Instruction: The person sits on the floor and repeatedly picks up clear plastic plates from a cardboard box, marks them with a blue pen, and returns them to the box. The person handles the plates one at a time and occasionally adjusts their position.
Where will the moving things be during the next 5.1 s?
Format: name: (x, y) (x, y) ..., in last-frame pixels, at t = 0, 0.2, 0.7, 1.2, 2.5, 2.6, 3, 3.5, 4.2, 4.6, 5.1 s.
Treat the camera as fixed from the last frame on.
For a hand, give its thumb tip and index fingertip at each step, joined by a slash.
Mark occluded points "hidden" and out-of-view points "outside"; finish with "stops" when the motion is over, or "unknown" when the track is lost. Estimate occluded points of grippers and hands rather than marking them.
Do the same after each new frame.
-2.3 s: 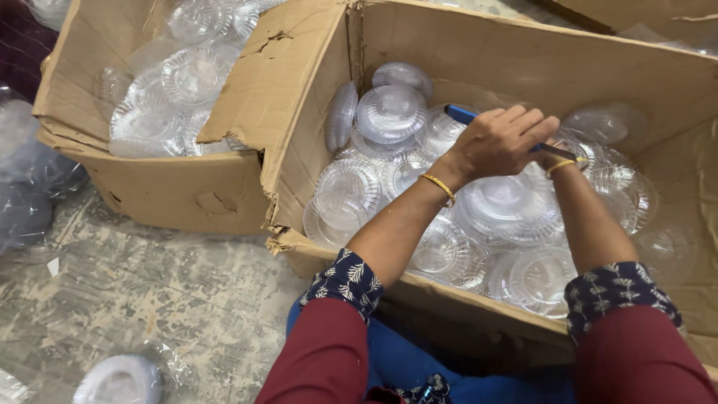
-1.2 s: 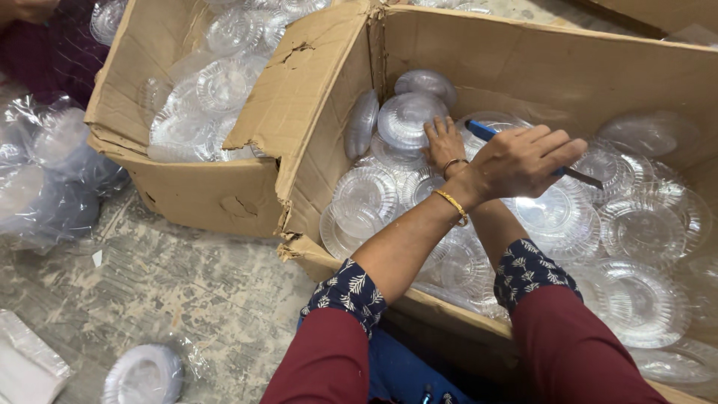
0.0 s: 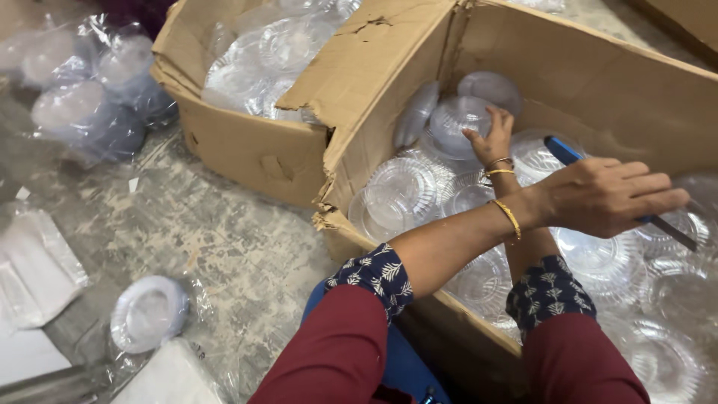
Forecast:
blue-handled pen-like knife: (617, 191) (621, 193) (616, 193) (623, 191) (595, 176) (592, 168) (549, 171) (574, 254) outside outside outside
clear ribbed plastic plate: (463, 126) (461, 123) (463, 120) (467, 125) (461, 125) (487, 158) (562, 237) (620, 342) outside outside outside
left hand: (657, 214)/(688, 192) (656, 215)/(691, 195) (656, 212)/(687, 193) (664, 211)/(700, 191) (634, 193)/(662, 174) (633, 193)/(654, 166) (590, 181)/(606, 168) (604, 269)/(601, 237) outside outside outside
right hand: (458, 125)/(482, 93) (474, 127)/(473, 101) (495, 88)/(495, 81) (512, 154)/(517, 127) (496, 138)/(507, 114) (526, 165)/(529, 146) (564, 281)/(560, 269) (713, 382)/outside outside outside outside

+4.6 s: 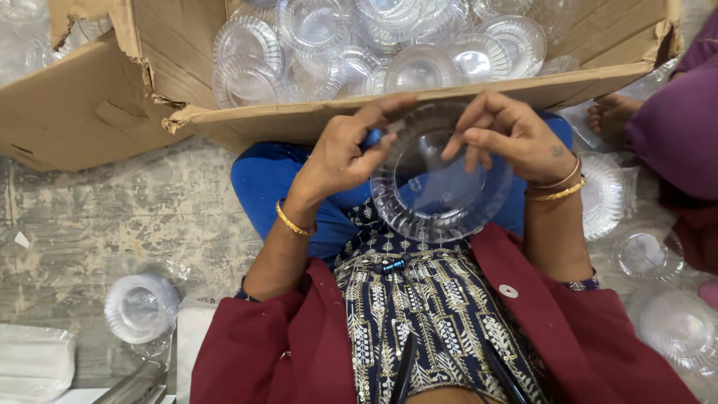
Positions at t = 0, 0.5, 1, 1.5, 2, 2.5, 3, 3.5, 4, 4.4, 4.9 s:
blue-handled pen-like knife: (375, 137) (370, 131) (358, 126) (344, 115) (359, 107) (347, 114) (364, 150) (367, 152) hidden hidden hidden
clear ribbed plastic plate: (441, 171) (428, 175) (440, 131) (454, 119) (453, 129) (447, 129) (456, 110) (455, 92) (450, 85) (439, 91) (437, 90)
left hand: (388, 136)/(403, 92) (379, 122)/(393, 95) (380, 112)/(383, 83) (360, 119)/(357, 81) (384, 99)/(391, 87) (373, 109)/(381, 91) (388, 138)/(415, 120) (392, 146)/(415, 123) (387, 140)/(405, 112) (383, 130)/(394, 107) (424, 161)/(406, 107)
right hand: (469, 130)/(462, 120) (457, 128)/(447, 108) (480, 100)/(477, 80) (499, 87)/(502, 67) (486, 103)/(488, 73) (481, 102)/(485, 74) (491, 82)/(501, 58) (491, 75)/(503, 54) (485, 77)/(497, 61) (479, 82)/(491, 66) (476, 84)/(487, 72)

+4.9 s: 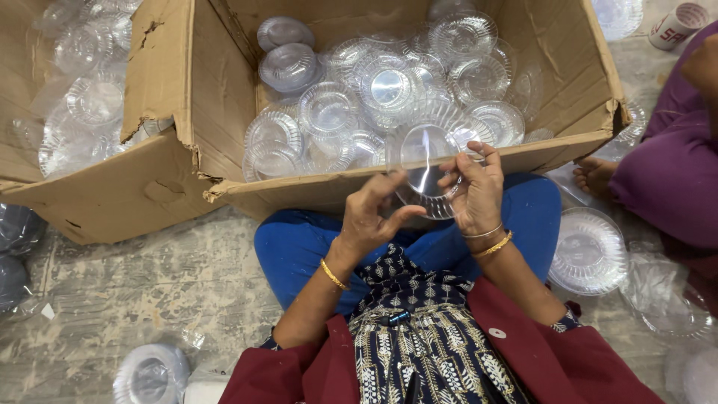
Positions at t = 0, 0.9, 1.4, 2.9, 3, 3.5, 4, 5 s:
blue-handled pen-like knife: hidden hidden hidden (362, 184) (368, 186) (370, 188) (384, 199) (396, 216)
clear ribbed plastic plate: (433, 159) (440, 154) (443, 153) (431, 172) (431, 186) (432, 189) (447, 174) (479, 141)
left hand: (426, 214)/(407, 170) (430, 215)/(409, 178) (430, 213)/(416, 177) (380, 171)/(372, 143) (387, 176)/(384, 150) (390, 177)/(384, 151) (407, 187)/(389, 150) (426, 217)/(406, 186)
right hand: (465, 152)/(473, 143) (467, 153)/(472, 145) (468, 155)/(475, 146) (468, 165)/(470, 138) (468, 168)/(464, 141) (468, 167)/(468, 139) (487, 152)/(488, 127) (523, 144)/(539, 127)

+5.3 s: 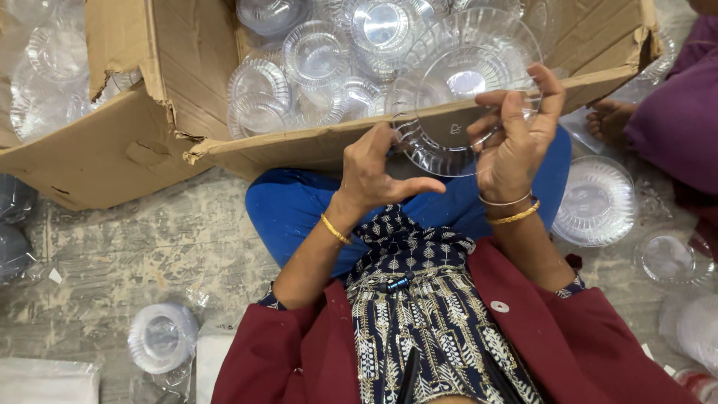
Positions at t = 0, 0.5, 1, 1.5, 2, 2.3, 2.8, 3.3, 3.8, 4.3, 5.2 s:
blue-handled pen-like knife: hidden hidden hidden (379, 150) (379, 153) (378, 152) (408, 156) (412, 155) (387, 152) (357, 159) (309, 170)
clear ribbed plastic plate: (466, 93) (453, 89) (457, 82) (460, 77) (459, 75) (461, 76) (564, 120) (598, 199) (590, 198) stops
clear ribbed plastic plate: hidden hidden hidden hidden hidden hidden hidden hidden hidden (416, 35) (401, 20)
left hand: (440, 187)/(394, 145) (433, 175)/(395, 128) (437, 166)/(404, 126) (446, 162)/(411, 124) (446, 156)/(415, 126) (449, 155)/(419, 126) (435, 154)/(416, 153) (432, 149)/(419, 155) (404, 143)/(396, 151) (319, 161)/(325, 164) (322, 168)/(310, 145)
right hand: (517, 91)/(537, 70) (489, 110)/(524, 80) (488, 110)/(524, 82) (481, 112)/(517, 85) (471, 118)/(506, 95) (470, 119)/(504, 96) (612, 125)/(651, 113) (625, 195)/(651, 187) (632, 169)/(653, 156) (445, 76)/(445, 54) outside

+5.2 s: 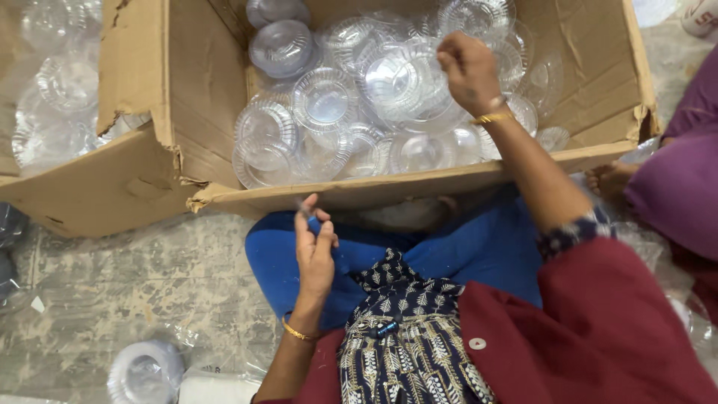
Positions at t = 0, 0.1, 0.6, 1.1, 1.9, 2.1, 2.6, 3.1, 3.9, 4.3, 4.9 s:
blue-handled pen-like knife: (313, 222) (321, 217) (342, 209) (348, 212) (370, 216) hidden hidden hidden hidden hidden hidden
clear ribbed plastic plate: (411, 81) (409, 83) (441, 198) (443, 192) (442, 219) (445, 216) (448, 210) (448, 204) (442, 208) (439, 213) (444, 194)
left hand: (326, 221)/(315, 197) (332, 222)/(319, 191) (347, 217)/(342, 186) (352, 215)/(355, 196) (405, 280)/(371, 218) (408, 274)/(371, 223) (406, 250)/(378, 221) (416, 266)/(378, 212) (412, 263)/(381, 219) (413, 261)/(381, 222) (408, 247)/(377, 212)
right hand: (439, 60)/(439, 56) (452, 71)/(451, 65) (471, 161)/(468, 150) (484, 160)/(486, 149) (474, 177)/(471, 167) (479, 175)/(477, 166) (480, 173)/(482, 165) (486, 172)/(489, 166) (478, 178)/(480, 171) (473, 181)/(472, 175) (489, 173)/(494, 166)

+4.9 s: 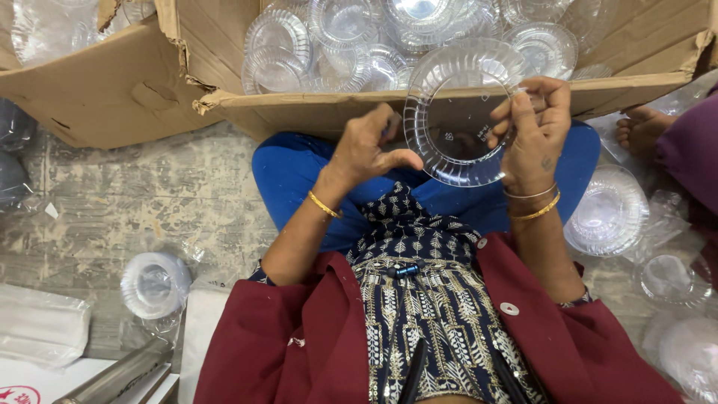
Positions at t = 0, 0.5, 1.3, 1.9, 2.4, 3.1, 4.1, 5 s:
clear ribbed plastic plate: (467, 113) (464, 116) (466, 115) (464, 168) (465, 167) (462, 163) (464, 150) (470, 146)
left hand: (421, 168)/(391, 130) (419, 164)/(402, 134) (420, 177)/(396, 153) (408, 208)/(399, 143) (414, 202)/(398, 157) (412, 201)/(395, 151) (417, 175)/(401, 151) (418, 165)/(397, 144)
right hand: (519, 94)/(525, 87) (512, 98)/(519, 90) (511, 97)/(519, 88) (493, 124)/(489, 112) (493, 122)/(490, 112) (494, 122)/(492, 113) (499, 113)/(499, 104) (504, 112)/(504, 102)

